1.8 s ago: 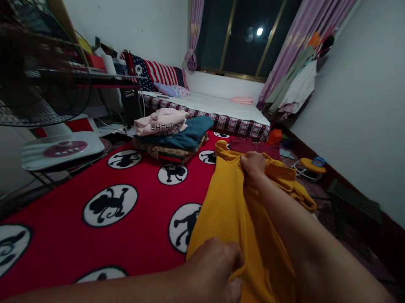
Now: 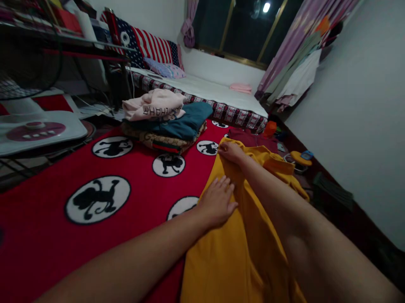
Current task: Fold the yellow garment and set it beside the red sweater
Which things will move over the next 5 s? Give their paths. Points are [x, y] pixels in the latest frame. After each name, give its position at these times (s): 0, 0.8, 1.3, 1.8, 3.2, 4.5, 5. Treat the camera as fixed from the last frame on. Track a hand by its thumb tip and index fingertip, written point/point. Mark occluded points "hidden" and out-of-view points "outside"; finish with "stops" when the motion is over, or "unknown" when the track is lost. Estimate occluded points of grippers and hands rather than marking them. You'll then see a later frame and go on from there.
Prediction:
yellow long-sleeved garment: [244, 215] [246, 235] [248, 219] [249, 219] [243, 216] [248, 209] [246, 202]
left hand: [237, 202]/[235, 185] [225, 182]/[234, 173] [235, 202]/[235, 184] [235, 202]/[235, 185] [233, 195]/[237, 192] [235, 201]/[236, 187] [239, 203]/[240, 188]
right hand: [220, 151]/[221, 150] [249, 235]/[230, 233] [283, 181]/[277, 168] [359, 145]/[347, 146] [258, 175]/[257, 178] [245, 157]/[248, 160] [249, 154]/[253, 152]

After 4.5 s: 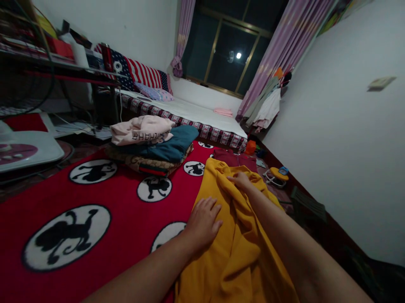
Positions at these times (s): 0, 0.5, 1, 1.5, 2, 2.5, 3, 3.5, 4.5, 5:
yellow long-sleeved garment: [234, 229] [233, 222] [234, 230] [235, 254] [232, 241] [227, 244] [222, 256] [228, 247] [231, 257] [233, 258]
left hand: [221, 222]/[222, 207] [225, 224]/[225, 208] [224, 224]/[225, 208] [220, 222]/[224, 213] [228, 192]/[229, 184] [218, 188]/[218, 188] [235, 207]/[237, 201] [231, 183]/[226, 184] [221, 231]/[220, 233] [228, 241]/[231, 233]
right hand: [229, 176]/[232, 178] [233, 173]/[236, 171] [224, 173]/[226, 164] [253, 220]/[252, 213] [245, 214]/[244, 207] [244, 216]/[245, 213] [223, 242]/[226, 240] [241, 240]/[248, 244] [239, 247]/[235, 239] [235, 245]/[231, 241]

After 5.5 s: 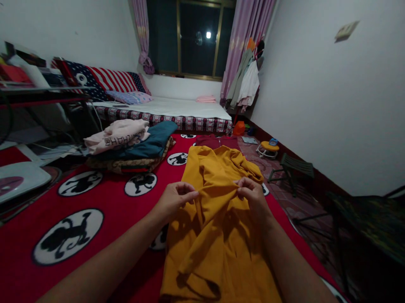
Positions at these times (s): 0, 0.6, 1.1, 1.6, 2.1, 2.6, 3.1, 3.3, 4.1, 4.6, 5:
yellow long-sleeved garment: [216, 217] [215, 216] [210, 210] [212, 207] [216, 207] [215, 205] [216, 209] [217, 213] [213, 213] [219, 215] [218, 213]
left hand: [200, 193]/[195, 194] [208, 195]/[208, 199] [200, 173]/[202, 173] [199, 173]/[200, 169] [196, 169]/[197, 169] [198, 169]/[198, 169] [197, 170]/[198, 167] [196, 170]/[197, 166] [184, 201]/[194, 195] [209, 233]/[215, 224] [208, 239]/[215, 224]
right hand: [238, 190]/[240, 190] [227, 210]/[227, 215] [217, 202]/[211, 202] [211, 178]/[207, 177] [225, 173]/[224, 176] [215, 163]/[218, 166] [206, 169]/[205, 163] [213, 171]/[209, 166] [236, 249]/[227, 246] [248, 299]/[238, 291] [268, 245]/[261, 235]

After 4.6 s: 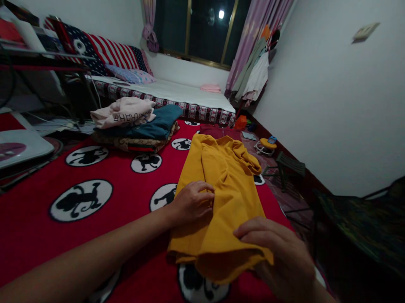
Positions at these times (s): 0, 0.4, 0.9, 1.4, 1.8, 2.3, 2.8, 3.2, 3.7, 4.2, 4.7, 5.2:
yellow long-sleeved garment: [223, 194] [223, 191] [220, 192] [219, 193] [220, 191] [221, 192] [221, 191] [221, 189] [218, 193] [219, 191] [217, 200] [214, 198]
left hand: [210, 209]/[217, 202] [210, 214]/[217, 201] [196, 209]/[203, 215] [196, 204]/[198, 210] [196, 211]/[197, 215] [201, 221]/[200, 225] [196, 219]/[195, 223] [196, 235]/[195, 239] [201, 179]/[196, 177] [198, 200]/[202, 194] [214, 178]/[216, 167] [209, 191]/[208, 174]
right hand: [247, 252]/[240, 246] [268, 214]/[262, 207] [232, 207]/[225, 205] [233, 203]/[229, 202] [227, 224]/[219, 220] [209, 241]/[208, 241] [241, 249]/[239, 249] [232, 259]/[227, 263] [224, 184]/[226, 178] [223, 202]/[219, 197] [213, 181]/[212, 167] [212, 182]/[211, 175]

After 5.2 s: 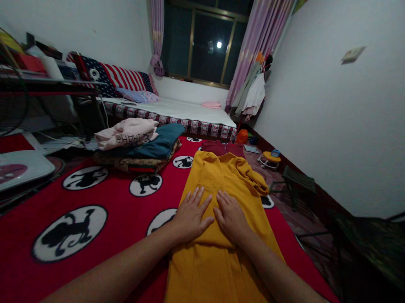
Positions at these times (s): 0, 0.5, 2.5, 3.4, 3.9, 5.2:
yellow long-sleeved garment: [218, 226] [219, 208] [225, 222] [222, 228] [210, 220] [204, 207]
left hand: [213, 217]/[212, 196] [216, 222]/[212, 198] [206, 209]/[211, 196] [203, 180]/[204, 179] unknown
right hand: [217, 206]/[214, 197] [211, 160]/[209, 158] unknown

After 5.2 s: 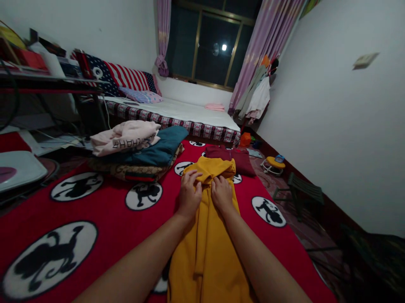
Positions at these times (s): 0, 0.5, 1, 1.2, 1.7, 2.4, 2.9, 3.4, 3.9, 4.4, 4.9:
yellow long-sleeved garment: [208, 223] [207, 221] [206, 222] [207, 223] [207, 215] [216, 219] [213, 215] stops
left hand: [197, 183]/[203, 175] [200, 168]/[197, 165] [175, 216]/[176, 212] [196, 173]/[201, 167] [203, 165]/[203, 166] [219, 210]/[217, 213] [203, 183]/[205, 186] [211, 195]/[214, 194] [211, 195]/[215, 196] [202, 181]/[204, 180] [187, 178]/[187, 176]
right hand: [213, 182]/[212, 181] [215, 180]/[212, 181] [218, 179]/[215, 177] [219, 179]/[215, 179] [229, 177]/[227, 175] [237, 169]/[231, 163] [231, 164]/[227, 161] [229, 173]/[219, 167] [226, 169]/[220, 166] [231, 162]/[230, 159] [225, 171]/[223, 165]

